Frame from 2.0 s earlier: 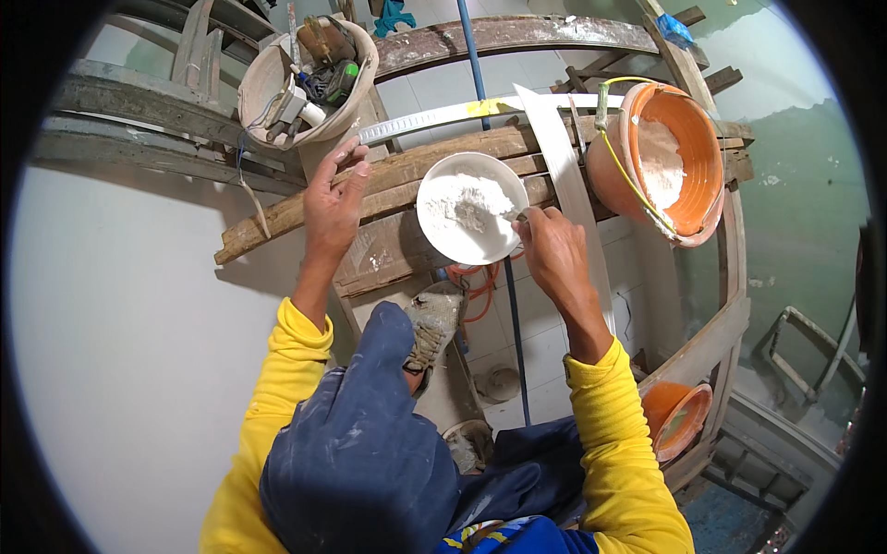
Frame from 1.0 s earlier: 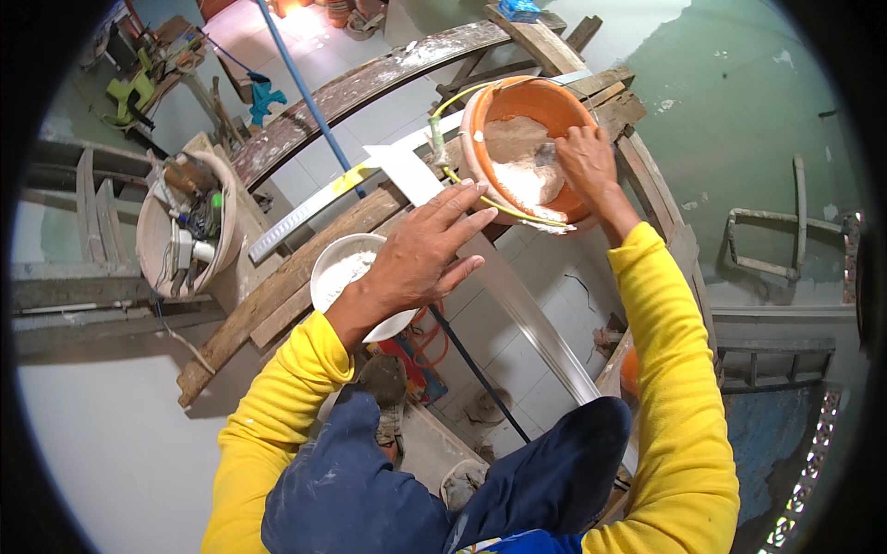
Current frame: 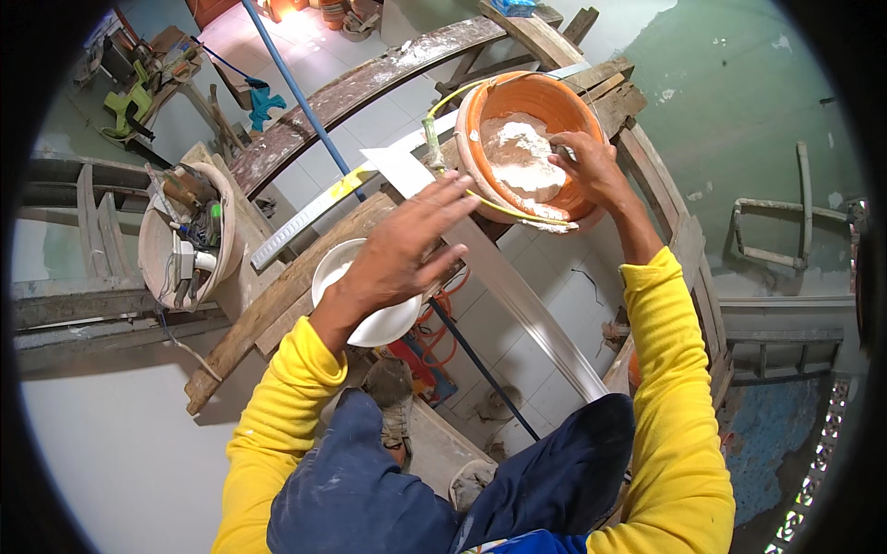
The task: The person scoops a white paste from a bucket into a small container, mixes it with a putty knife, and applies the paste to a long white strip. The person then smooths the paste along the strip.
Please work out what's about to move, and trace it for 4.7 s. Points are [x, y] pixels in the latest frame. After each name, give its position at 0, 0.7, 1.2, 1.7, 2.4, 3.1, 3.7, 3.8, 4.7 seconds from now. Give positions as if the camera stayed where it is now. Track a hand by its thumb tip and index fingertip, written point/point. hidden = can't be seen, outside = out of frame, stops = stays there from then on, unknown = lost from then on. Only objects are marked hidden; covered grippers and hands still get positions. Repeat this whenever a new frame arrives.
metal putty knife with dark handle: [553, 150] [441, 267] [367, 282] [377, 266] [544, 145] [519, 155] [558, 144] [556, 149] [394, 303]
left hand: [460, 249]/[477, 197] [252, 313]/[236, 289] [248, 321]/[233, 297] [253, 318]/[241, 296] [292, 292]/[284, 266] [278, 293]/[270, 267] [268, 300]/[258, 274] [266, 302]/[254, 278] [246, 323]/[232, 299]
right hand: [551, 157]/[552, 146] [455, 279]/[452, 258] [379, 289]/[389, 278] [392, 264]/[396, 260] [560, 139]/[561, 143] [508, 160]/[512, 148] [564, 160]/[567, 143] [566, 166]/[569, 146] [422, 304]/[406, 290]

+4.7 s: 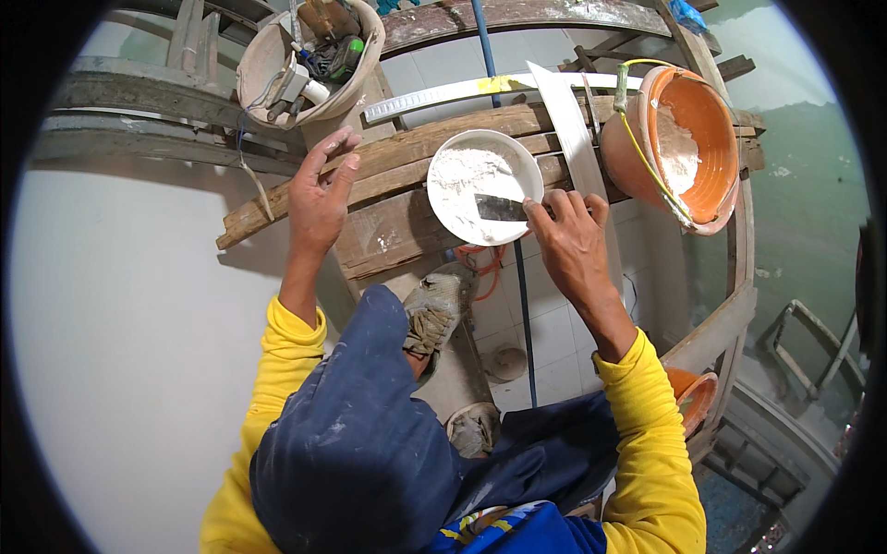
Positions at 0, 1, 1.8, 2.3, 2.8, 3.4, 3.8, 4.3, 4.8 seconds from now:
metal putty knife with dark handle: [516, 211] [673, 173] [705, 159] [611, 196] [541, 198] [723, 167] [676, 165] [665, 147] [706, 161]
left hand: [353, 158]/[348, 129] [596, 213]/[649, 181] [580, 171]/[614, 138] [392, 126]/[386, 87] [379, 138]/[370, 100] [522, 162]/[538, 122] [605, 206]/[649, 173] [603, 205]/[648, 169] [575, 166]/[608, 127]
right hand: [543, 224]/[534, 204] [682, 179]/[679, 177] [705, 169]/[710, 160] [618, 214]/[623, 191] [568, 213]/[559, 196] [733, 184]/[736, 169] [687, 168]/[689, 166] [655, 147]/[662, 142] [709, 174]/[713, 167]

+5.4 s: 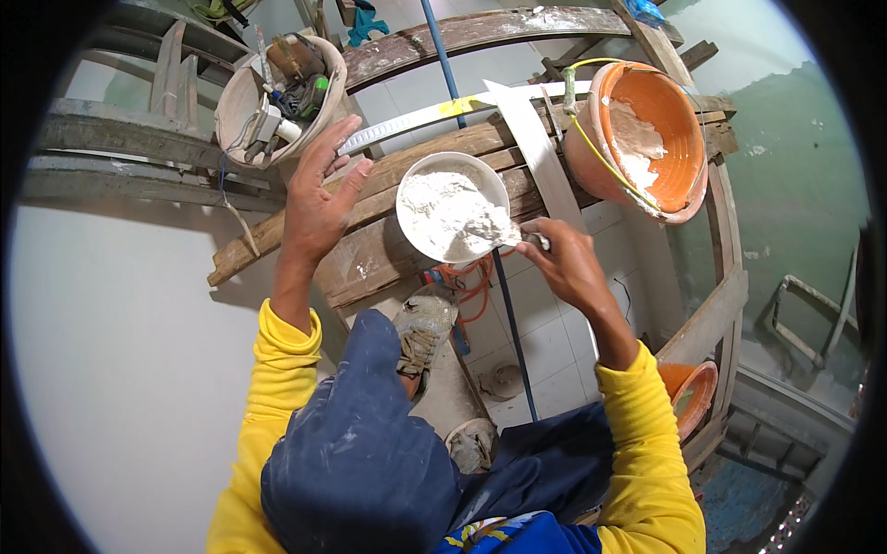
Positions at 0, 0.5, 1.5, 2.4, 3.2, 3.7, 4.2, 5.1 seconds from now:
metal putty knife with dark handle: [513, 235] [502, 231] [630, 166] [665, 144] [496, 221] [470, 223] [512, 217] [629, 139]
left hand: [367, 165]/[356, 120] [366, 165]/[358, 121] [561, 212]/[600, 168] [527, 171]/[548, 125] [337, 182]/[325, 145] [336, 184]/[323, 148] [342, 183]/[330, 146] [344, 177]/[339, 141]
right hand: [522, 244]/[531, 230] [516, 239]/[519, 245] [638, 174]/[637, 166] [663, 155]/[668, 144] [511, 228]/[518, 216] [494, 234]/[495, 222] [535, 234]/[540, 220] [631, 146]/[634, 133]

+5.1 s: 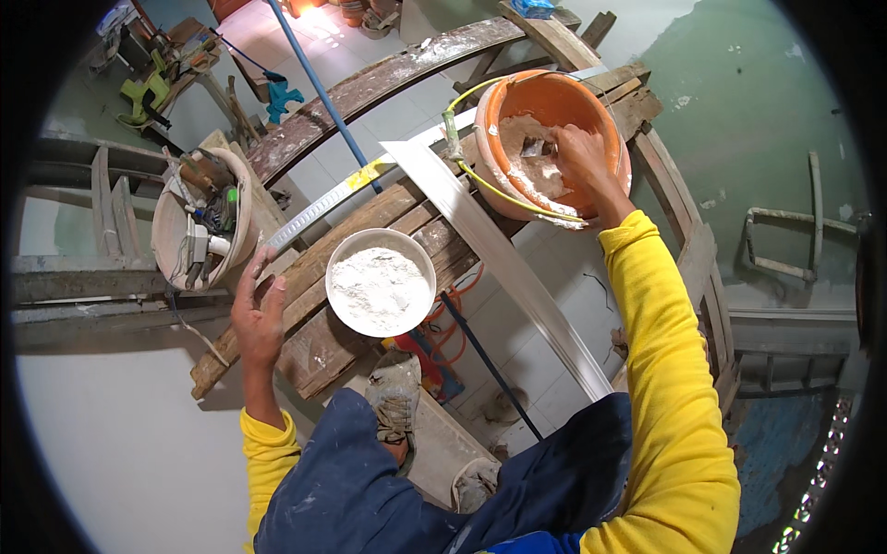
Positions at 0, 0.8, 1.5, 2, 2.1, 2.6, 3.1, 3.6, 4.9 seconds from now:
metal putty knife with dark handle: [545, 148] [579, 142] [421, 281] [378, 276] [378, 291] [402, 300] [401, 291] [592, 139] [593, 147]
left hand: [277, 281]/[263, 248] [278, 285]/[263, 254] [260, 305]/[240, 276] [260, 306]/[240, 277] [262, 305]/[243, 276] [263, 305]/[243, 275] [262, 304]/[243, 275] [266, 300]/[249, 272] [273, 297]/[257, 269]
right hand: [549, 154]/[549, 139] [582, 153]/[588, 135] [434, 290]/[425, 274] [404, 281]/[402, 275] [400, 293]/[399, 283] [425, 294]/[422, 290] [429, 286]/[419, 275] [605, 156]/[607, 135] [593, 163]/[601, 146]

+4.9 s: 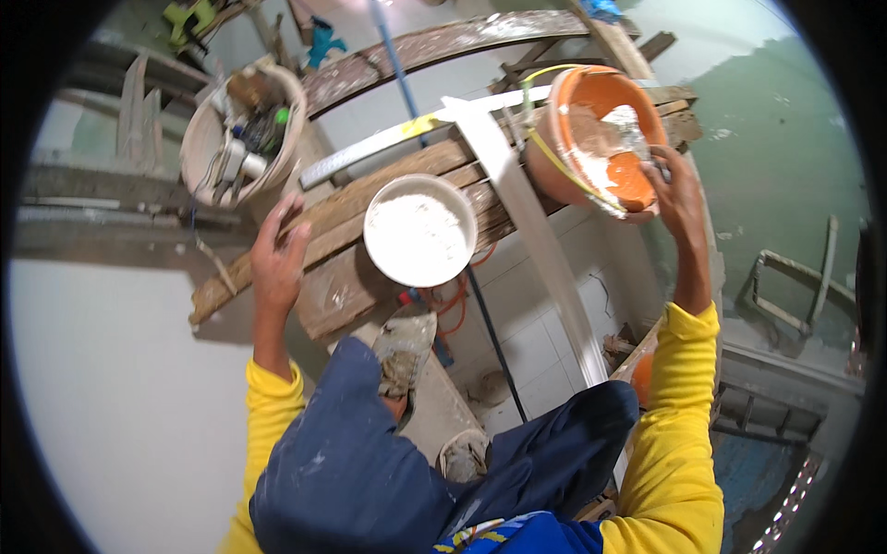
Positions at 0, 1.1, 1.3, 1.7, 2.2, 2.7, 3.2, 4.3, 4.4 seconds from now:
metal putty knife with dark handle: [642, 150] [470, 236] [459, 241] [446, 254] [427, 218] [554, 206] [626, 152] [628, 147] [640, 152]
left hand: [303, 227]/[290, 196] [360, 263]/[353, 235] [367, 266]/[360, 238] [373, 270]/[367, 240] [370, 268]/[363, 239] [362, 264]/[354, 237] [356, 265]/[351, 238] unknown
right hand: [640, 164]/[649, 151] [498, 242]/[485, 226] [491, 242]/[476, 229] [480, 246]/[463, 233] [448, 233]/[449, 221] [566, 226]/[572, 200] [636, 161]/[637, 151] [631, 157]/[638, 147] [642, 164]/[647, 151]

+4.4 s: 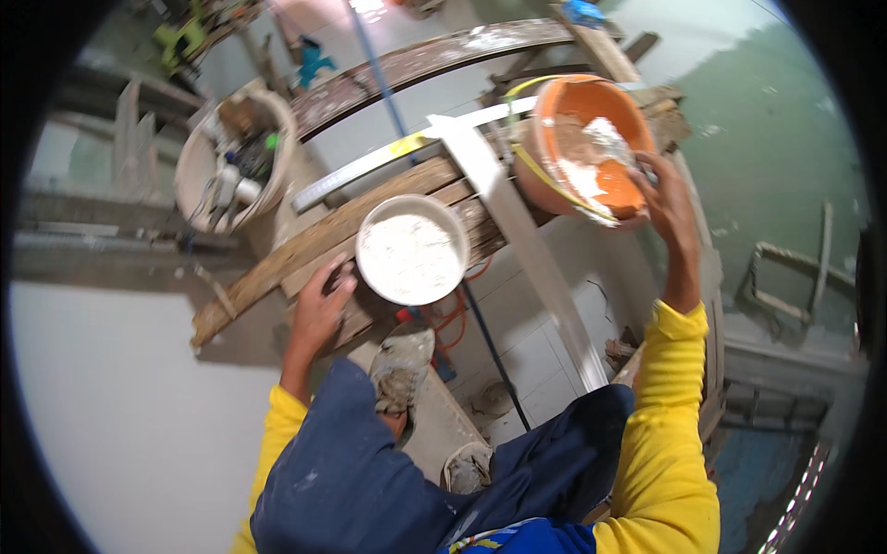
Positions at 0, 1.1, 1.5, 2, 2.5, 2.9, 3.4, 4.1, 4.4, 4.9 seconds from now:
metal putty knife with dark handle: [626, 158] [424, 216] [452, 241] [436, 277] [413, 255] [408, 254] [439, 263] [465, 263] [477, 263] [611, 155]
left hand: [350, 284]/[342, 257] [353, 284]/[345, 257] [361, 285]/[353, 259] [360, 286]/[353, 260] [360, 285]/[352, 258] [359, 285]/[352, 258] [362, 284]/[355, 258] [368, 265]/[364, 248] [366, 266]/[361, 250] [354, 269]/[351, 252]
right hand: [629, 170]/[635, 156] [445, 225]/[450, 220] [467, 256]/[474, 248] [460, 280]/[453, 271] [432, 261]/[431, 252] [432, 258]/[429, 250] [460, 264]/[455, 260] [478, 284]/[486, 278] [495, 266]/[494, 272] [615, 176]/[624, 161]

